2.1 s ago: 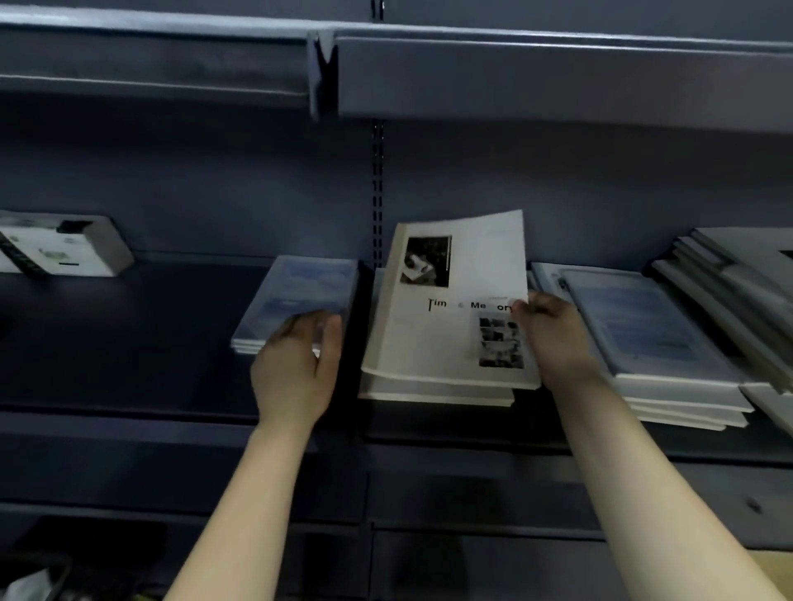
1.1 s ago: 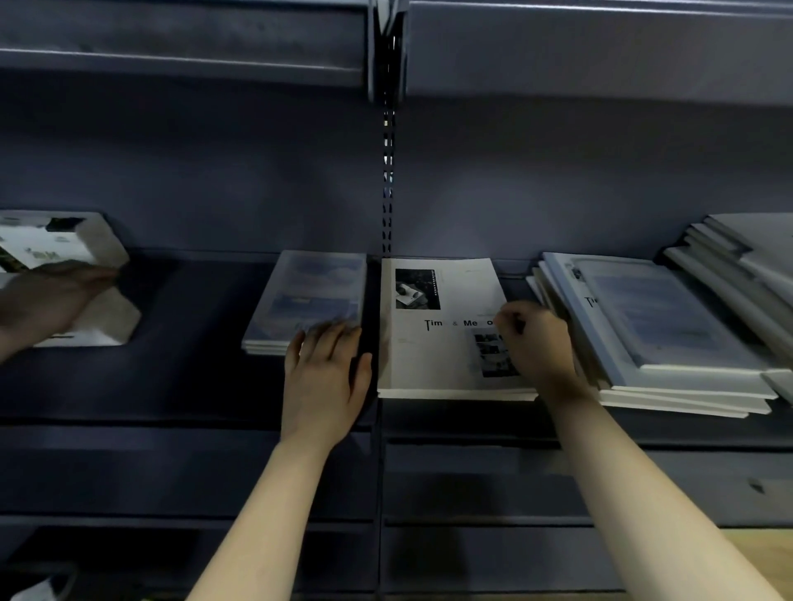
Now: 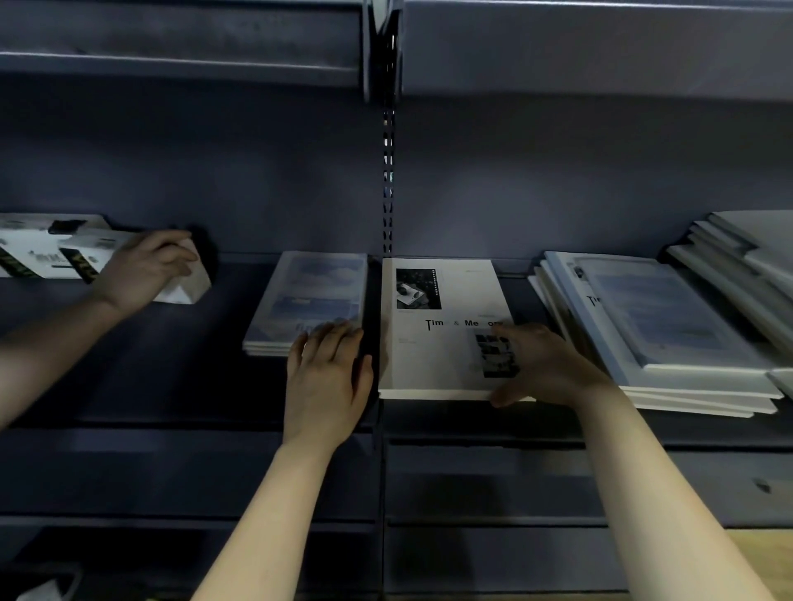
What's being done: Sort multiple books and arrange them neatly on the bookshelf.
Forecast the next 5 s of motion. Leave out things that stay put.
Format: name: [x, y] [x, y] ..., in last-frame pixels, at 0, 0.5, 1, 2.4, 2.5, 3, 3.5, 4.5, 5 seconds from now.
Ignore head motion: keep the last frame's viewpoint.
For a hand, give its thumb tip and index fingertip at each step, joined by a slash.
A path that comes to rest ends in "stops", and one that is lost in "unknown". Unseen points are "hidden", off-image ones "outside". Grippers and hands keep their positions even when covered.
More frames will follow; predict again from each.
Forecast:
small blue Weather notebook: [665, 311] [665, 311] [665, 311] [686, 305] [685, 304] [676, 303] [691, 291] [382, 284] [322, 290]
left hand: [363, 358]/[356, 335] [441, 340]/[436, 317] [575, 343]/[562, 322] [574, 346]/[557, 323] [574, 346]/[558, 323] [578, 347]/[563, 324] [577, 341]/[562, 318] [344, 311]/[338, 306] [251, 355]/[250, 326]
right hand: [492, 401]/[490, 323] [565, 310]/[553, 300] [682, 326]/[705, 340] [725, 320]/[764, 310] [734, 319]/[765, 311] [723, 317]/[754, 310] [730, 294]/[756, 288] [426, 301]/[423, 283] [362, 298]/[364, 311]

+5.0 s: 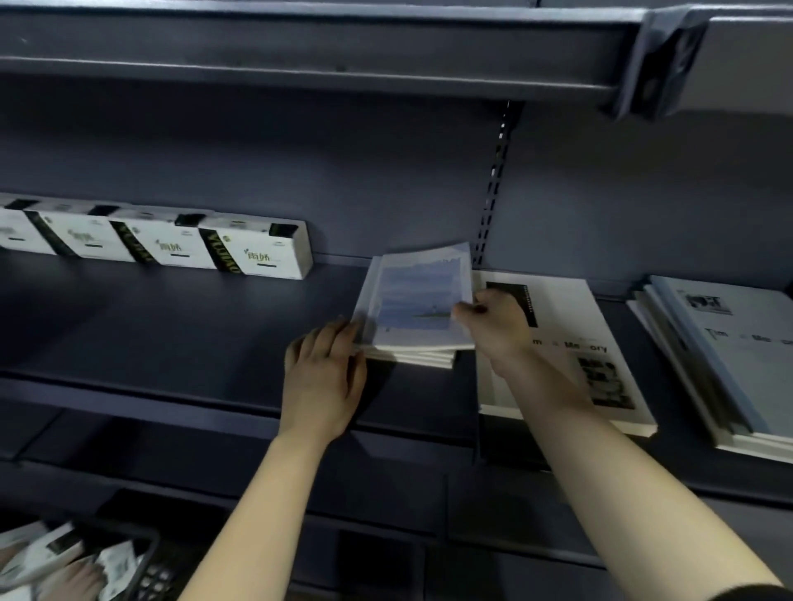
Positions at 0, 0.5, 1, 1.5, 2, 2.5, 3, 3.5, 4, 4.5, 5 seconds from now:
small blue Weather notebook: [421, 297] [411, 300] stops
pale blue Time & Memory notebook: [750, 347] [750, 347] [750, 347] [750, 347] [750, 347] [750, 347] [750, 347] [758, 357] [760, 353] [716, 330] [563, 324]
left hand: [357, 355]/[353, 326] [355, 359]/[348, 331] [353, 357]/[343, 328] [354, 359]/[346, 329] [361, 356]/[355, 328] [525, 365]/[519, 336] [709, 383]/[690, 354] [709, 381]/[680, 354] [722, 382]/[689, 354] [687, 352]/[651, 329] [497, 360]/[480, 335]
right hand: [460, 308]/[463, 322] [452, 306]/[466, 292] [445, 306]/[456, 302] [439, 305]/[454, 293] [448, 306]/[448, 307] [634, 332]/[624, 336] outside outside outside outside [636, 315]/[634, 309]

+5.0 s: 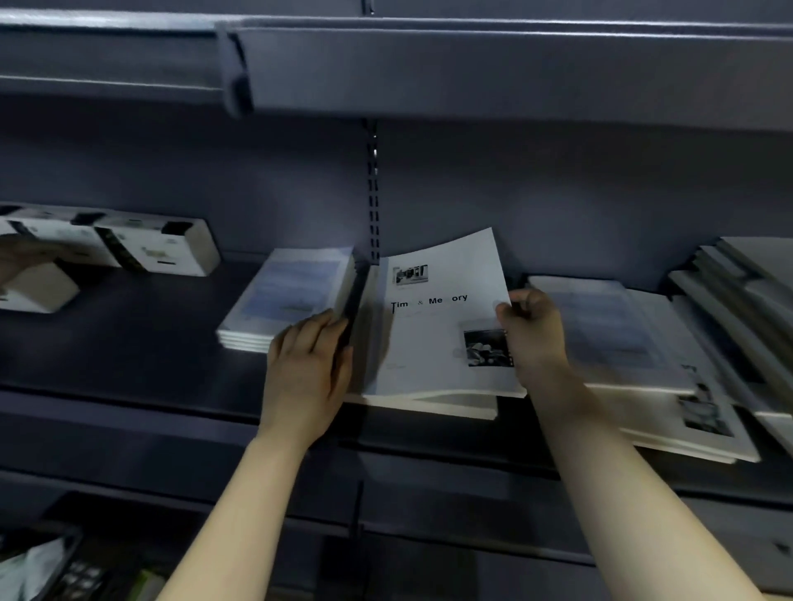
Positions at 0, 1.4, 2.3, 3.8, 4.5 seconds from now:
pale blue Time & Memory notebook: [444, 316] [419, 327] stops
small blue Weather notebook: [605, 332] [605, 332] [605, 332] [613, 331] [582, 290]
left hand: [344, 349]/[342, 326] [295, 362]/[291, 333] [296, 363]/[290, 335] [559, 367]/[545, 350] [554, 315]/[550, 301]
right hand: [499, 306]/[499, 300] [432, 380]/[453, 352] [440, 416]/[467, 337] [623, 368]/[623, 347] [637, 300]/[622, 304]

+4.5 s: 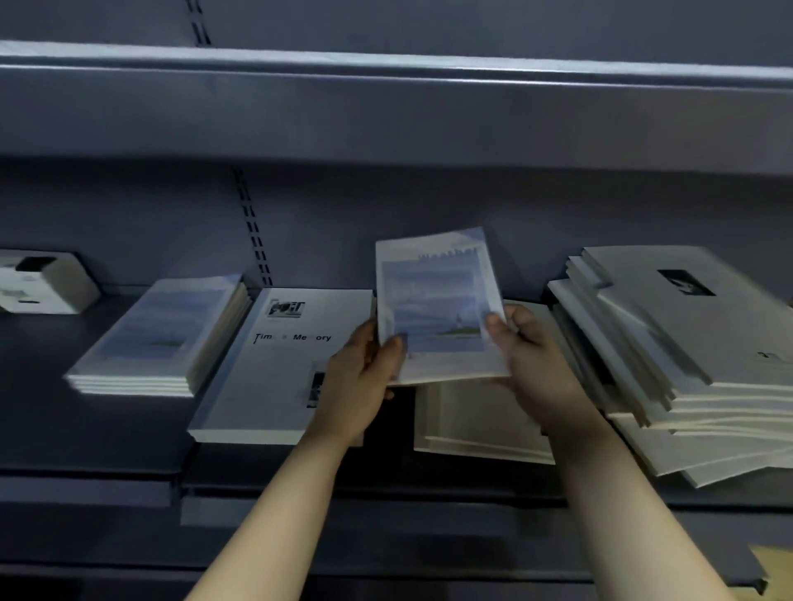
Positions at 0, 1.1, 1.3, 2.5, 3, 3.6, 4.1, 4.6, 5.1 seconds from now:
small blue Weather notebook: [437, 307] [160, 317] stops
cream Time & Memory notebook: [483, 409] [483, 409] [483, 409] [483, 409] [483, 409] [483, 409] [483, 409] [483, 409] [508, 373]
left hand: [402, 336]/[404, 321] [17, 361]/[33, 343] [40, 390]/[44, 368] [41, 403]/[49, 373] [35, 400]/[51, 374] [32, 389]/[45, 360] [257, 367]/[268, 343] [415, 382]/[411, 361] [426, 388]/[419, 368]
right hand: [487, 314]/[479, 319] [197, 323]/[209, 318] [201, 322]/[204, 322] [198, 323]/[207, 338] [201, 325]/[209, 340] [200, 310]/[216, 311] [407, 337]/[406, 347] [532, 375]/[554, 386] [527, 378]/[574, 369]

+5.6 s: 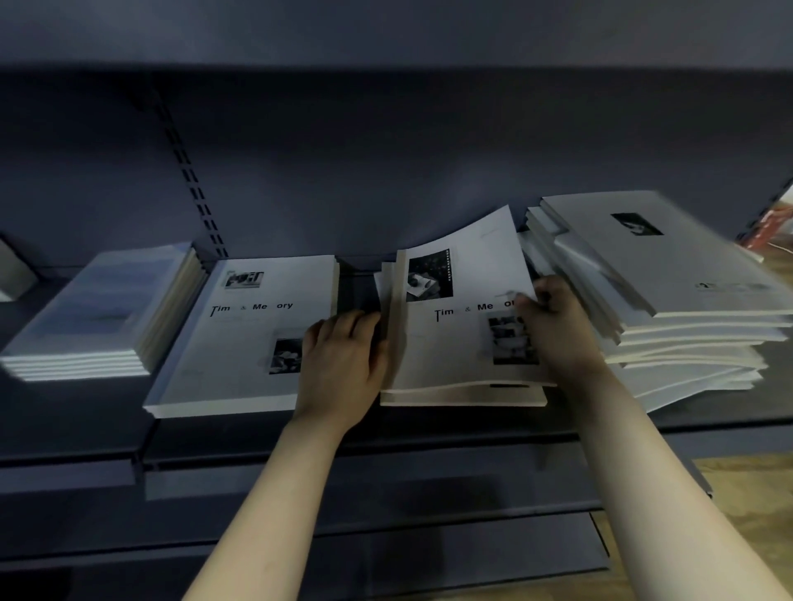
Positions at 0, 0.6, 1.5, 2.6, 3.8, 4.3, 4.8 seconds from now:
cream Time & Memory notebook: [468, 307] [368, 277] [278, 318] [282, 317] [242, 328] stops
left hand: [382, 341]/[375, 320] [223, 341]/[226, 316] [97, 397]/[110, 373] [117, 399]/[132, 376] [102, 388]/[123, 367] [270, 339]/[276, 319] [368, 341]/[368, 321]
right hand: [519, 292]/[519, 295] [411, 251]/[416, 256] [304, 299]/[314, 306] [314, 312]/[338, 313] [261, 347]/[281, 340] [473, 325]/[477, 338] [460, 337]/[500, 329]

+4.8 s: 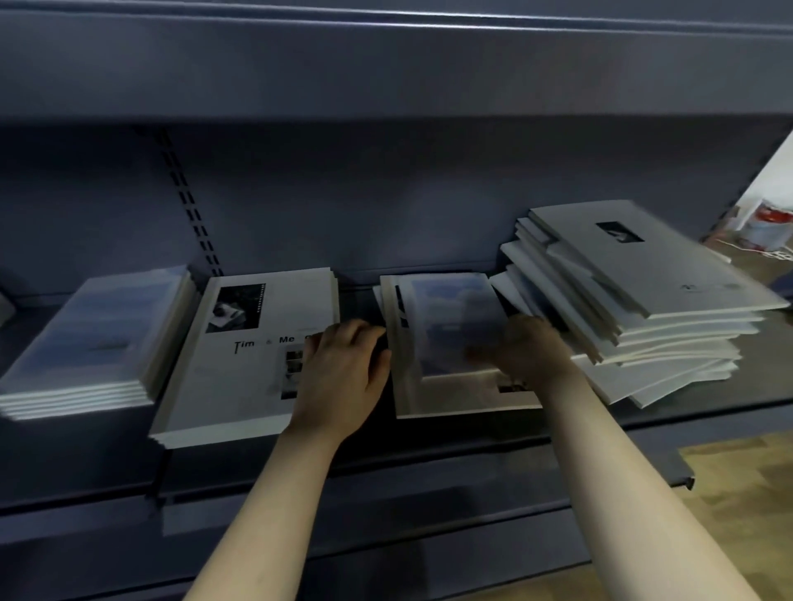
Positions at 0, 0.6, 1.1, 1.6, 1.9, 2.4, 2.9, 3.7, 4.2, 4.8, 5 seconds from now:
small blue Fine Day notebook: [458, 322] [459, 320] [387, 276] [172, 307] [111, 325] [85, 328] [85, 330] [83, 329] [73, 328] [88, 325] [88, 325]
left hand: [380, 356]/[377, 336] [392, 355]/[384, 341] [296, 349]/[295, 326] [48, 394]/[53, 364] outside outside outside [1, 415]/[2, 391] outside [245, 348]/[234, 322] [346, 353]/[328, 329]
right hand: [466, 346]/[501, 336] [488, 320]/[494, 321] [432, 261]/[437, 269] [222, 291]/[234, 297] [167, 305]/[171, 317] [138, 325]/[157, 350] [134, 327]/[162, 350] [127, 327]/[167, 336] [120, 325]/[152, 327] [379, 311]/[399, 316] [435, 327]/[468, 336]

